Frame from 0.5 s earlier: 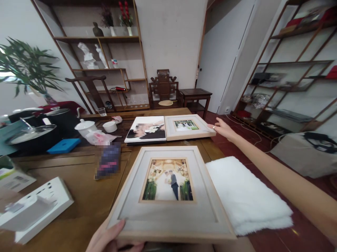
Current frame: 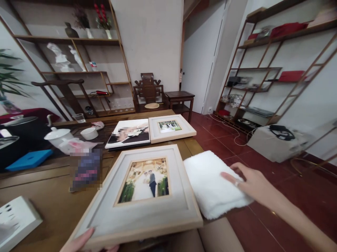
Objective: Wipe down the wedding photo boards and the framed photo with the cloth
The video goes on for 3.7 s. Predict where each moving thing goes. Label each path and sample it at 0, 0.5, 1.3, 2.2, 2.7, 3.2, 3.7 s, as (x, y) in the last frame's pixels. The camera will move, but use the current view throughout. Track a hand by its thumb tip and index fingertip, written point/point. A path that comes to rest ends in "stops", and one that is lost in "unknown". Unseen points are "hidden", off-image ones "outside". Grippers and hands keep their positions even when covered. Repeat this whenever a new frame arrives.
wooden framed wedding photo with golden backdrop: hidden (142, 178) (148, 176) (159, 171) (163, 168) (164, 171) (166, 171)
folded white cloth: (215, 182) (212, 178) (214, 178) (203, 151) (185, 152) (194, 160) (178, 145)
right hand: (225, 174)/(231, 174) (231, 168)/(233, 172) (216, 214)/(216, 212) (212, 156)/(221, 167) (198, 164)/(194, 172) (200, 172)/(197, 181) (186, 157)/(178, 159)

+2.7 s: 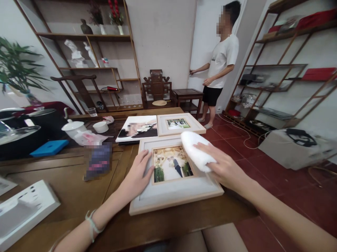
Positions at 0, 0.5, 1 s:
folded white cloth: (197, 150) (207, 159) (189, 142)
right hand: (210, 164)/(205, 171) (211, 172)/(207, 181) (196, 156)/(187, 157)

